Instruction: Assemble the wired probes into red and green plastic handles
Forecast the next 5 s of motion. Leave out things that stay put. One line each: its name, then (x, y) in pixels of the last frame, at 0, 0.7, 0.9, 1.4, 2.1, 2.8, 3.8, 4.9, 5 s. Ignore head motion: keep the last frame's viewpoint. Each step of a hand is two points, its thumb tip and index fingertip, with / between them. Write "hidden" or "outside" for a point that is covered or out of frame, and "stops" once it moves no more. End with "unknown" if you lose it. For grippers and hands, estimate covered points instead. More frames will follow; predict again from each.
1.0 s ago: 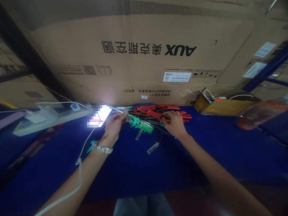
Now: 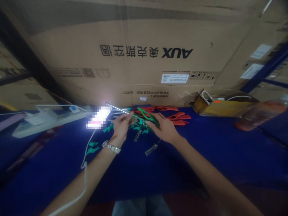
green lighter body with metal probe: (140, 121) (127, 122) (127, 121) (128, 123) (129, 122) stops
green plastic handle half-shell: (148, 116) (135, 143) (135, 143) (135, 141) (133, 126) (135, 125) (138, 130) (136, 124) (136, 124)
left hand: (136, 112)/(132, 117) (122, 115)/(118, 121) (121, 114)/(117, 121) (121, 115)/(116, 121) (126, 117)/(123, 118) (127, 117)/(128, 120) (124, 116)/(123, 121) stops
right hand: (148, 122)/(148, 114) (137, 121)/(136, 120) (130, 133)/(133, 128) (130, 143)/(128, 138) (131, 127)/(129, 119) (132, 127)/(132, 118) (137, 135)/(136, 125) (133, 127)/(132, 120) (133, 127)/(132, 120)

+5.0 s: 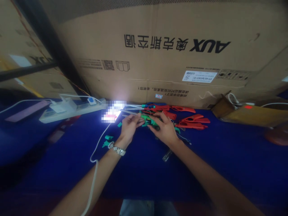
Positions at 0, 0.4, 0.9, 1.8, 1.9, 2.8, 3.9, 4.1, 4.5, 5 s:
green lighter body with metal probe: (147, 119) (150, 119) (149, 119) (145, 120) (145, 120) (146, 121) (146, 121) (147, 120) (147, 119) (153, 119)
green plastic handle half-shell: (153, 122) (154, 121) (156, 121) (149, 123) (149, 123) (150, 128) (150, 127) (151, 126) (152, 124) (155, 124)
left hand: (143, 112)/(141, 117) (148, 117)/(144, 115) (144, 114)/(142, 111) (140, 107)/(143, 110) (141, 107)/(144, 111) (145, 100)/(144, 112) (144, 98)/(145, 117) (150, 97)/(147, 118) (151, 102)/(153, 112) (157, 113)/(160, 117)
right hand: (149, 124)/(149, 117) (150, 123)/(148, 117) (157, 126)/(158, 124) (149, 127)/(153, 132) (149, 128)/(153, 133) (150, 122)/(149, 132) (147, 140)/(148, 139) (150, 136)/(151, 137) (149, 133)/(150, 130) (155, 121)/(154, 128)

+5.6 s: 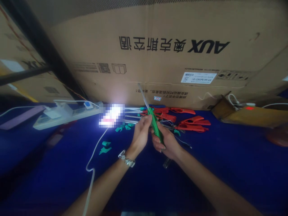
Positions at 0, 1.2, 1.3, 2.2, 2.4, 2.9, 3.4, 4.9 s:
green lighter body with metal probe: (154, 121) (154, 126) (153, 125) (153, 127) (153, 127) (152, 128) (151, 129) (152, 131)
green plastic handle half-shell: (156, 127) (150, 128) (150, 128) (150, 129) (150, 129) (150, 130) (147, 130) (147, 136)
left hand: (151, 114)/(155, 121) (156, 130)/(156, 129) (155, 129)/(154, 129) (154, 131)/(153, 126) (154, 130)/(153, 128) (154, 131)/(153, 130) (156, 133)/(154, 131) (154, 126)/(152, 135)
right hand: (157, 119)/(152, 132) (160, 114)/(158, 122) (161, 114)/(158, 122) (157, 117)/(153, 126) (162, 115)/(159, 119) (164, 116)/(163, 122) (164, 115)/(162, 122) (153, 120)/(157, 127)

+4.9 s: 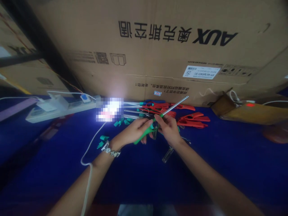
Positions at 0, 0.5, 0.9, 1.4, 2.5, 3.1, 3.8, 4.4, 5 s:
green lighter body with metal probe: (152, 126) (154, 123) (154, 120) (154, 119) (153, 124) (154, 122) (154, 123) (153, 120) (153, 119)
green plastic handle half-shell: (147, 131) (149, 126) (149, 121) (149, 121) (149, 129) (150, 126) (150, 126) (149, 121) (149, 121)
left hand: (154, 121)/(152, 130) (152, 132)/(152, 130) (151, 125)/(152, 116) (151, 124)/(155, 116) (150, 128)/(151, 128) (153, 130)/(152, 130) (156, 124)/(155, 127) (151, 123)/(154, 118) (153, 123)/(156, 118)
right hand: (154, 115)/(157, 122) (158, 117)/(157, 119) (163, 118)/(159, 116) (161, 116)/(157, 114) (155, 119)/(155, 121) (154, 118)/(156, 121) (158, 122)/(157, 121) (167, 115)/(167, 117) (161, 117)/(162, 116)

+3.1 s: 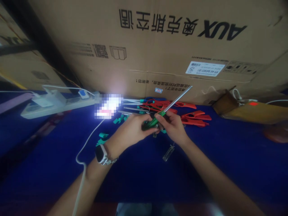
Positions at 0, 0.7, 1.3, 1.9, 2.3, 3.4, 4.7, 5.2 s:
left hand: (154, 128)/(153, 128) (158, 121)/(156, 125) (152, 121)/(155, 116) (154, 121)/(157, 115) (154, 123)/(156, 116) (157, 120)/(155, 125) (149, 110)/(153, 131) (156, 117)/(157, 129)
right hand: (155, 115)/(157, 119) (160, 119)/(158, 119) (169, 112)/(168, 115) (163, 114)/(164, 113) (162, 117)/(163, 116) (156, 110)/(159, 117) (153, 99)/(152, 111) (155, 95)/(158, 111)

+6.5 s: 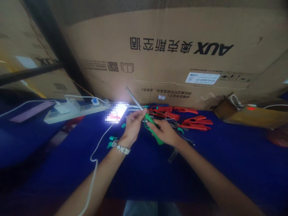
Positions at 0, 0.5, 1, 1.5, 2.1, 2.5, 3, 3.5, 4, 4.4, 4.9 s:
green lighter body with metal probe: (150, 122) (149, 121) (150, 122) (146, 123) (145, 125) (152, 128) (122, 145) (101, 165) (119, 136) (134, 129) (138, 130)
green plastic handle half-shell: (154, 130) (154, 125) (155, 126) (149, 126) (150, 130) (156, 137) (123, 157) (88, 189) hidden hidden hidden
small teal plastic collar: hidden hidden hidden hidden hidden hidden hidden hidden (152, 118) (170, 112) (169, 108)
left hand: (148, 109)/(148, 113) (146, 108)/(146, 112) (146, 106)/(149, 113) (136, 112)/(140, 117) (143, 109)/(138, 122) (147, 108)/(150, 121) (124, 120)/(125, 134) (122, 143)/(114, 157) (137, 128)/(132, 133) (146, 127)/(143, 129) (152, 128)/(145, 135)
right hand: (147, 123)/(152, 131) (157, 126)/(158, 133) (157, 128)/(156, 133) (153, 132)/(149, 124) (149, 135)/(149, 129) (152, 132)/(153, 131) (138, 141)/(139, 148) (132, 127)/(132, 125) (152, 114)/(154, 116) (173, 108)/(173, 114) (171, 108)/(170, 108)

